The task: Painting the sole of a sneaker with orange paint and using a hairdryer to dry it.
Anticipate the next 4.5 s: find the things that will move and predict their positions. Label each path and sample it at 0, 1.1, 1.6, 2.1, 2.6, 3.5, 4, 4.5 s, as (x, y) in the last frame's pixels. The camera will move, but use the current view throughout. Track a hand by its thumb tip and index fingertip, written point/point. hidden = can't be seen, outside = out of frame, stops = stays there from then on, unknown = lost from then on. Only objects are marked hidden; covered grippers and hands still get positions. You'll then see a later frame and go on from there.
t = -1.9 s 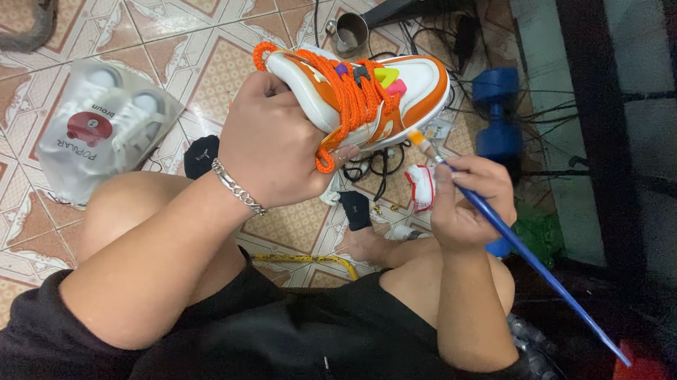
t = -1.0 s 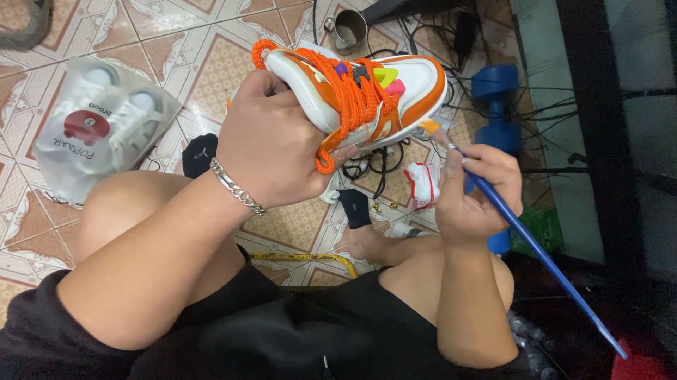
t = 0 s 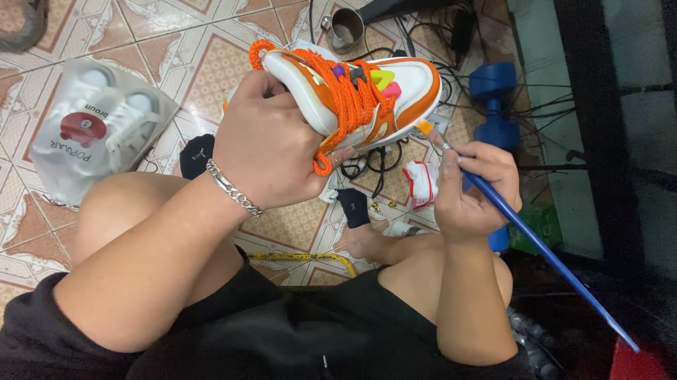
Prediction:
orange and white sneaker: (348, 101) (349, 103) (349, 105) (349, 105) (349, 105) (346, 125) (332, 132) (335, 130)
long blue paintbrush: (527, 234) (531, 238) (546, 228) (557, 217) (559, 222) (512, 247) (526, 243) (554, 268)
left hand: (332, 147)/(330, 119) (335, 148)/(323, 129) (336, 148)/(324, 130) (335, 149)/(327, 127) (334, 148)/(325, 124) (339, 130)/(286, 146) (326, 129)/(273, 155) (321, 131)/(271, 153)
right hand: (450, 152)/(468, 164) (448, 158)/(467, 170) (462, 153)/(480, 164) (469, 146)/(489, 156) (477, 145)/(497, 156) (434, 178)/(456, 191) (451, 164)/(460, 190) (525, 178)/(524, 205)

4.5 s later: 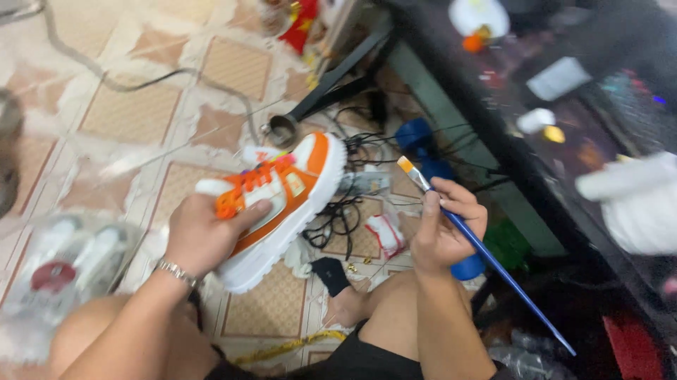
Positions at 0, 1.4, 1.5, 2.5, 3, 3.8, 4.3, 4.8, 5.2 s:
orange and white sneaker: (277, 203) (276, 210) (276, 211) (255, 190) stops
long blue paintbrush: (484, 253) outside outside (446, 221) (439, 224) (445, 227) (438, 239) (448, 231) (444, 235)
left hand: (266, 208)/(229, 240) (261, 213)/(243, 241) (261, 214)/(243, 241) (244, 194)/(212, 208) (245, 190)/(202, 211) stops
right hand: (432, 190)/(443, 211) (556, 102)/(593, 87) (557, 102)/(594, 87) (386, 187)/(401, 203) (367, 187)/(385, 205) (365, 182)/(381, 202) (352, 196)/(371, 216) (365, 184)/(380, 204) (360, 190)/(379, 211)

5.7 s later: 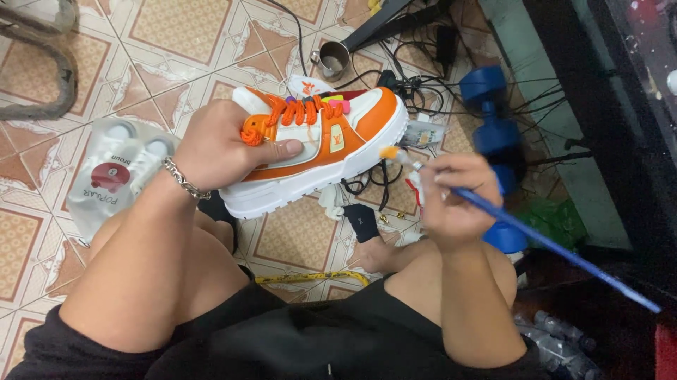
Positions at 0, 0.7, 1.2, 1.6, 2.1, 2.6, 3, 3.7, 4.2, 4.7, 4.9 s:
orange and white sneaker: (311, 145) (309, 149) (309, 152) (310, 150) (308, 150) (310, 144) (312, 142) (310, 139) (307, 139) (298, 119) (323, 117)
long blue paintbrush: (519, 227) (528, 218) (529, 230) (524, 228) (517, 225) (516, 224) (520, 223) (512, 231) (483, 233) (465, 177) (443, 143)
left hand: (299, 144)/(252, 159) (306, 148)/(252, 163) (305, 148)/(253, 161) (305, 148)/(253, 162) (307, 148)/(253, 164) (305, 145)/(255, 162) (300, 141)/(257, 162) (300, 138)/(261, 158) (300, 136)/(266, 155) (296, 121)/(274, 138) (318, 147)/(300, 130)
right hand: (424, 159)/(441, 186) (429, 157)/(448, 183) (431, 161)/(444, 190) (426, 156)/(439, 183) (417, 161)/(428, 185) (418, 156)/(427, 183) (430, 153)/(441, 180) (426, 157)/(437, 188) (399, 174)/(408, 190) (453, 132)/(441, 113) (424, 107)/(408, 104)

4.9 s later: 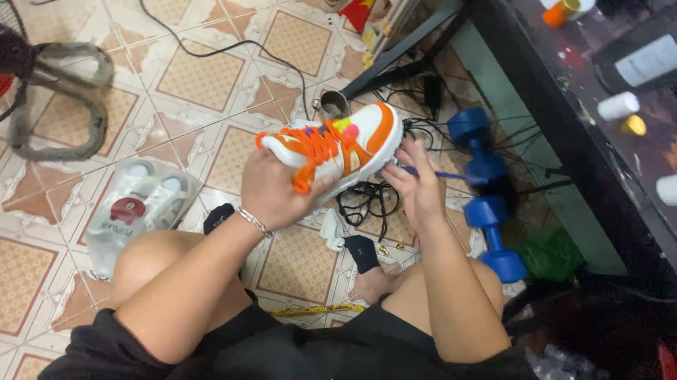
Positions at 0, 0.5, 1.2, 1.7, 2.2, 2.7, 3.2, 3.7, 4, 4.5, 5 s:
orange and white sneaker: (332, 154) (363, 150) (342, 152) (350, 152) (302, 171) (320, 194) (320, 189) (321, 190) (321, 189) (323, 187) (325, 160)
long blue paintbrush: (439, 174) (430, 175) (398, 200) (433, 209) outside outside outside outside outside outside (558, 224)
left hand: (330, 179)/(313, 165) (348, 211)/(336, 167) (324, 149)/(301, 144) (326, 186)/(326, 169) (279, 151)/(271, 151) (302, 160)/(291, 178) (297, 157)/(289, 176) (298, 157)/(290, 177) (298, 158)/(291, 178) (306, 156)/(286, 172) (313, 127)/(283, 133)
right hand: (420, 144)/(405, 142) (396, 150)/(440, 134) (367, 176)/(437, 144) (414, 181)/(452, 150) outside/(664, 231) outside (674, 121)/outside (654, 119)/outside (657, 120)/outside (676, 110)/outside (510, 176)/(539, 184)

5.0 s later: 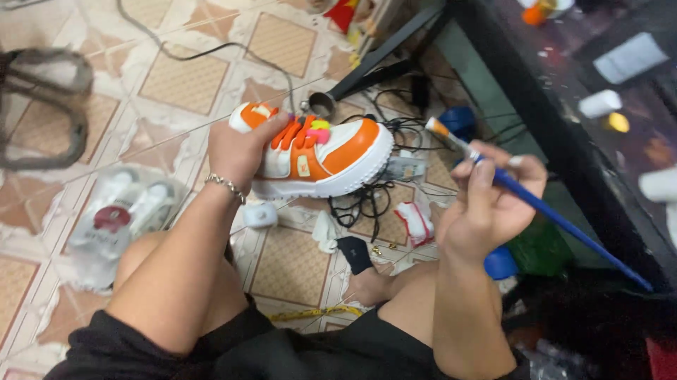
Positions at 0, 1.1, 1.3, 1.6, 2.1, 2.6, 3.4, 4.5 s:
orange and white sneaker: (311, 155) (300, 154) (299, 155) (297, 158) stops
long blue paintbrush: (537, 204) (499, 238) (501, 251) (507, 238) (448, 272) (439, 266) (452, 268) (490, 255)
left hand: (297, 122)/(267, 130) (266, 123)/(258, 127) (266, 124)/(259, 128) (282, 121)/(251, 128) (274, 121)/(246, 129) (274, 127)/(252, 133) (272, 127)/(247, 133) (269, 124)/(246, 133)
right hand: (490, 160)/(518, 166) (414, 195)/(437, 200) (418, 205)/(440, 211) (417, 179)/(437, 201) (376, 230)/(386, 229) (391, 233)/(394, 221) (375, 217)/(391, 229) (391, 202)/(406, 215)

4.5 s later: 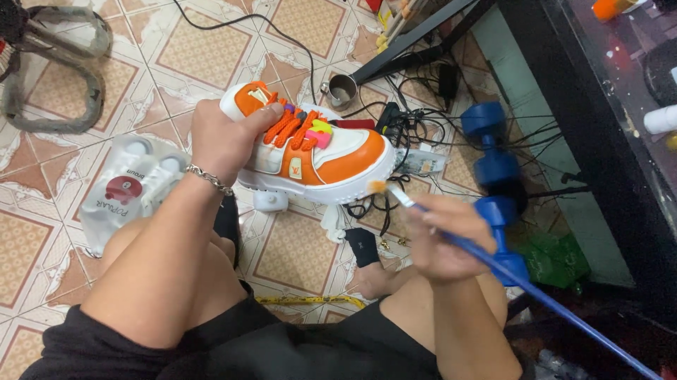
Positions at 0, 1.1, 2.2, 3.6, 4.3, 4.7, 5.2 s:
orange and white sneaker: (307, 148) (306, 151) (305, 157) (379, 189) (342, 164) (333, 159) (336, 161)
long blue paintbrush: (512, 278) (495, 288) (532, 283) outside outside outside outside
left hand: (285, 107)/(261, 115) (287, 109)/(260, 116) (284, 116)/(259, 119) (337, 191)/(345, 170) (314, 144)/(315, 144) (311, 134)/(298, 135) (300, 114)/(300, 117)
right hand: (408, 205)/(422, 222) (402, 220)/(419, 239) (428, 191)/(440, 212) outside outside outside outside

